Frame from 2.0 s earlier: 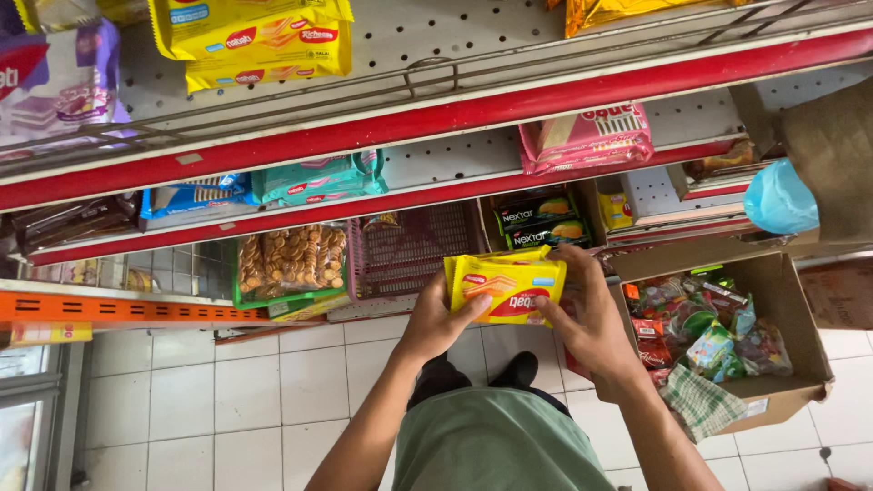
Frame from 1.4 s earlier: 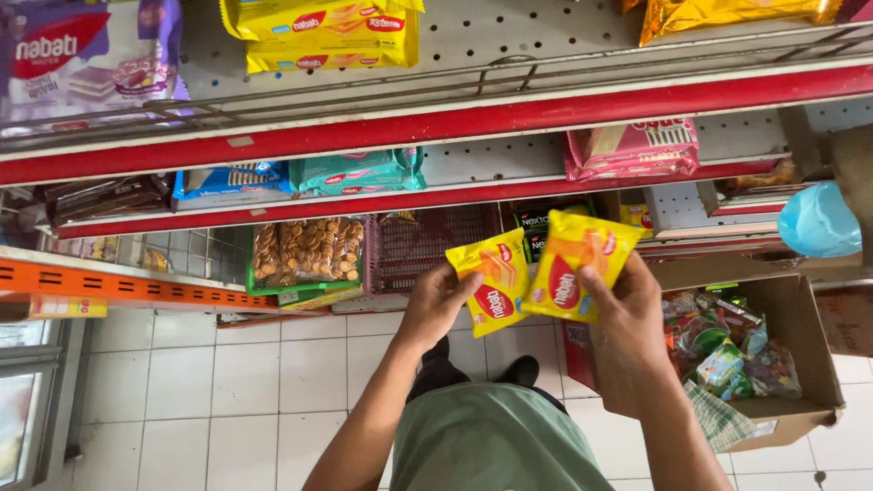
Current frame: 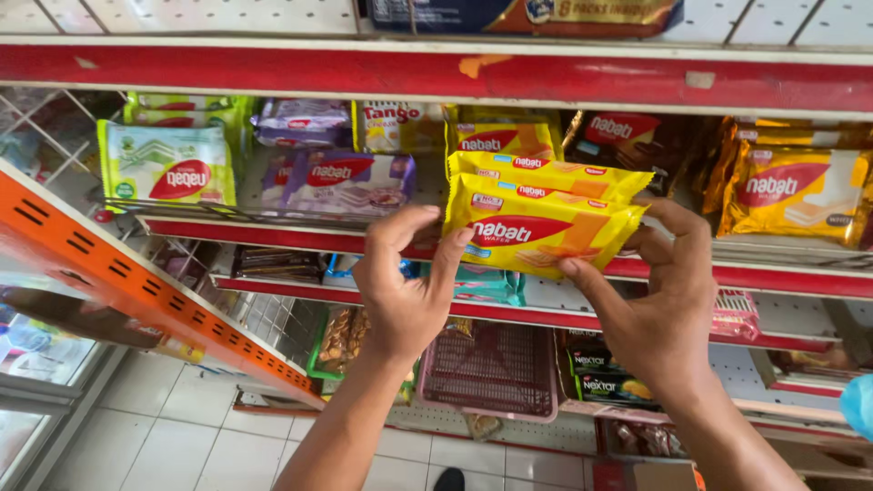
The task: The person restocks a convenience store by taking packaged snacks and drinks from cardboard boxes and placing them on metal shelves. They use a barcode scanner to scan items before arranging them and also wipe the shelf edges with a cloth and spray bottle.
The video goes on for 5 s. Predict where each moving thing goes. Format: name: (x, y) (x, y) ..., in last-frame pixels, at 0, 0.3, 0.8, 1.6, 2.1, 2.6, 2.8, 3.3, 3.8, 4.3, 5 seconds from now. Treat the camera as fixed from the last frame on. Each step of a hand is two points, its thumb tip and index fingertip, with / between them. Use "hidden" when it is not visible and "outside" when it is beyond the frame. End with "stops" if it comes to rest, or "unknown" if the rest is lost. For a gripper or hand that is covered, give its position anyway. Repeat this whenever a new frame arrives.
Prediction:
yellow Nabati wafer pack: (537, 229) (542, 177) (517, 184) (513, 184) (515, 187) (515, 184) (510, 202) (510, 202) hidden hidden hidden
yellow Nabati wafer pack: (550, 176) (539, 118) (510, 138) (511, 135) (511, 133) (511, 133) (511, 133) hidden hidden hidden hidden
left hand: (464, 228)/(430, 209) (488, 235)/(480, 180) (482, 208)/(474, 194) (500, 222)/(468, 189) (494, 252)/(468, 214) (493, 241)/(477, 199) (508, 253)/(494, 200) (698, 490)/(699, 486) outside outside outside/(771, 478)
right hand: (569, 260)/(637, 205) (569, 205)/(649, 156) (544, 205)/(557, 206) (540, 210)/(566, 199) (511, 230)/(531, 208) (506, 230)/(530, 205) (518, 237)/(537, 205) (702, 461)/(687, 467) outside outside outside

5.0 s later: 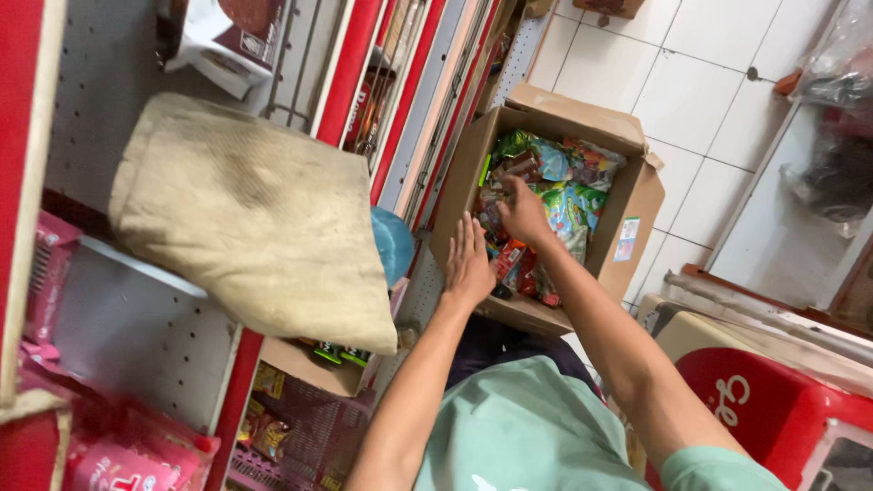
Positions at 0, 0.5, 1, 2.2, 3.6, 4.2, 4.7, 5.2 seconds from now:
green checkered cloth: (574, 247) (574, 247) (560, 248) (573, 290) (540, 280) stops
black and green Nextar pack: (486, 169) (488, 176) (504, 255) (492, 331) (442, 386) (425, 424) (402, 423) (380, 375)
black barcode scanner: (501, 289) (501, 289) hidden hidden (481, 421) (476, 420) (437, 395) (396, 359)
left hand: (497, 259)/(473, 217) (495, 264)/(476, 218) (500, 261)/(493, 253) (484, 320)/(488, 311) (446, 403)/(446, 367) (434, 450)/(426, 413) (393, 466)/(339, 448) (361, 411)/(358, 407)
right hand: (495, 202)/(507, 178) (482, 192)/(489, 190) (547, 248)/(542, 252) (586, 287)/(602, 270) (498, 419)/(493, 393) (474, 408)/(477, 392) (436, 398)/(437, 365) (397, 358)/(402, 342)

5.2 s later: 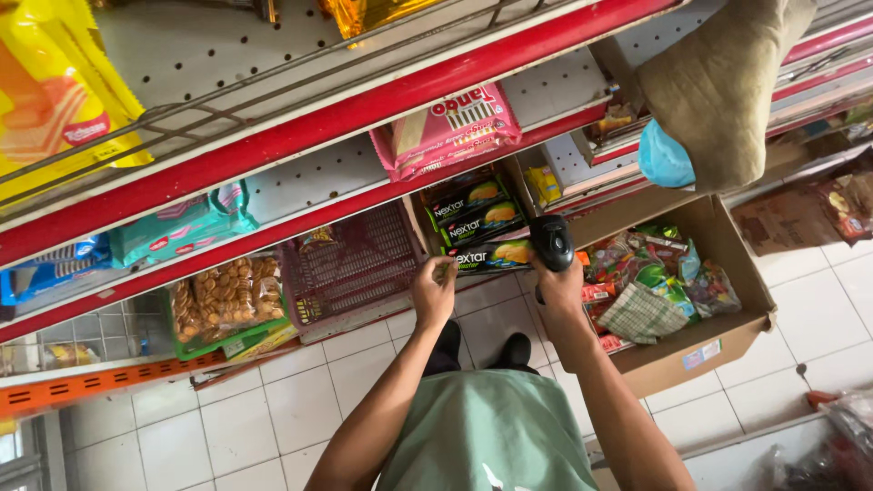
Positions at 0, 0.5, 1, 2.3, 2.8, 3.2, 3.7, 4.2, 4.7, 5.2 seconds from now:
green checkered cloth: (642, 312) (642, 312) (642, 312) (642, 312) (638, 308) (621, 291) (634, 316) (674, 349) (699, 355) (696, 298)
black and green Nextar pack: (490, 256) (483, 225) (504, 222) stops
black barcode scanner: (551, 245) (538, 212) (541, 248) (636, 316) (645, 336) (663, 345) (661, 349) (685, 398) (744, 401) (728, 321)
light blue drink pouch: (671, 292) (671, 292) (671, 292) (671, 292) (671, 292) (671, 292) (671, 292) (677, 306) (645, 261) hidden
left hand: (458, 263)/(452, 260) (465, 264)/(449, 244) (501, 270)/(496, 253) (596, 336)/(604, 307) (634, 314)/(641, 303) (621, 263)/(624, 267) (645, 284)/(643, 293) (662, 313)/(650, 301) (629, 260)/(626, 256) (637, 294)/(639, 275)
right hand: (530, 253)/(538, 248) (524, 223)/(536, 215) (532, 258)/(534, 255) (641, 313)/(635, 317) (654, 341)/(649, 336) (671, 338)/(662, 335) (663, 341)/(671, 333) (692, 379)/(701, 379) (754, 378)/(762, 376) (740, 319)/(745, 326)

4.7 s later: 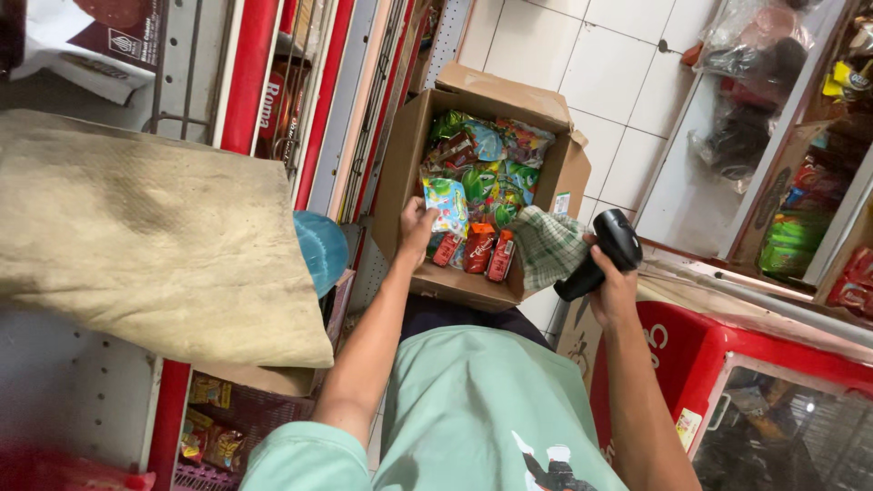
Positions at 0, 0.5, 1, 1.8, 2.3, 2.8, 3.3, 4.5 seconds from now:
green checkered cloth: (550, 247) (505, 206) (503, 217) (490, 293) stops
black barcode scanner: (610, 247) (546, 192) (481, 207) (472, 182) stops
open cardboard box of snacks: (480, 188) (479, 191) (479, 202) (466, 202) (469, 202) (465, 246) (472, 280) (472, 280)
stained beige cloth: (157, 239) (157, 239) (157, 239) (157, 239) (157, 239) (157, 239) (157, 239) (477, 303)
blue spray bottle: (319, 252) (319, 252) (319, 252) (319, 252) (319, 252) (319, 252) (319, 252) (483, 273)
left hand: (439, 208)/(435, 205) (474, 223)/(460, 204) (492, 254)/(481, 243) (562, 158)/(541, 170) (571, 166)/(558, 171) (561, 216)/(546, 220) (445, 279)/(422, 309) (506, 311)/(510, 314)
right hand: (592, 249)/(600, 229) (541, 214)/(552, 205) (512, 204)/(494, 193) (552, 108)/(522, 131) (525, 104)/(526, 120) (511, 155)/(514, 169) (429, 246)/(414, 245) (521, 254)/(492, 276)

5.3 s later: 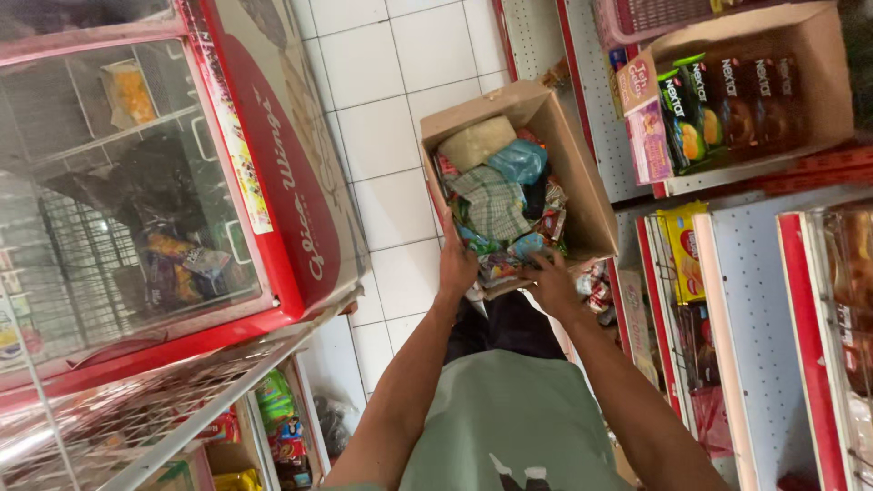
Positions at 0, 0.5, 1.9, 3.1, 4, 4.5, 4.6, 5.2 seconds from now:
green checkered cloth: (490, 202) (490, 202) (490, 202) (490, 202) outside outside outside outside
light blue drink pouch: (480, 240) (480, 240) (480, 240) (480, 240) (480, 240) (480, 240) (480, 240) outside
open cardboard box of snacks: (516, 188) (485, 93) outside outside outside stops
left hand: (464, 252)/(445, 209) (444, 156)/(422, 132) outside outside outside outside outside outside
right hand: (529, 290)/(521, 277) (509, 187)/(501, 177) (455, 15)/(451, 8) outside outside outside outside outside

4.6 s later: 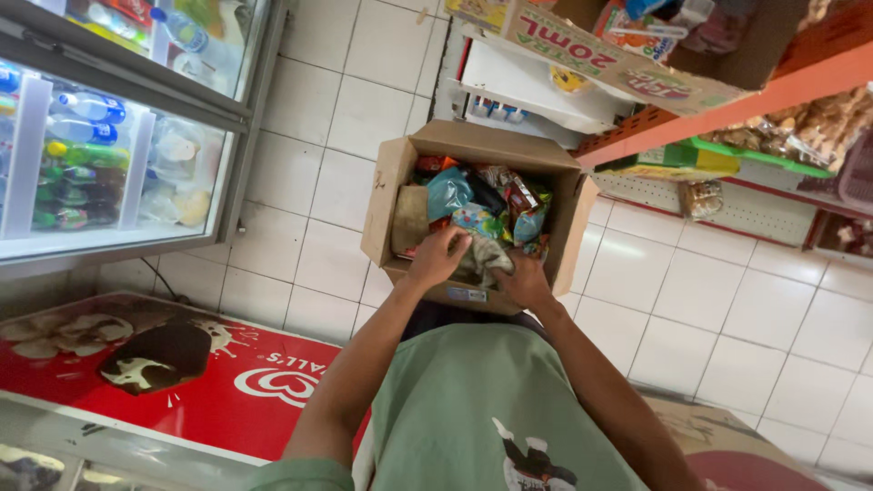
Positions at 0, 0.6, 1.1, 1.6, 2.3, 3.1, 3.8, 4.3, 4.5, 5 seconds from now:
green checkered cloth: (487, 255) (504, 275) (503, 282) (459, 197) (367, 231) (490, 242) stops
black barcode scanner: (487, 192) (487, 192) (487, 192) (487, 192) (487, 192) (480, 190) (506, 230) (452, 232) (428, 229) (413, 276)
light blue drink pouch: (476, 220) (481, 226) (478, 224) (455, 163) (389, 166) (409, 168) (407, 167) (412, 150) (405, 143) (433, 197)
left hand: (469, 242)/(464, 237) (446, 256)/(466, 227) (464, 229)/(473, 206) (440, 187)/(450, 182) (376, 150)/(388, 159) (389, 158)/(403, 169) (392, 174)/(405, 164) (393, 136)/(434, 108) (391, 126)/(437, 101) (417, 179)/(448, 166)
right hand: (494, 271)/(500, 254) (517, 285)/(537, 279) (521, 291)/(526, 286) (421, 237)/(440, 182) (373, 239)/(396, 221) (473, 210)/(494, 193) (450, 239)/(469, 238) (419, 191)/(432, 201) (400, 178)/(418, 193) (393, 235)/(404, 245)

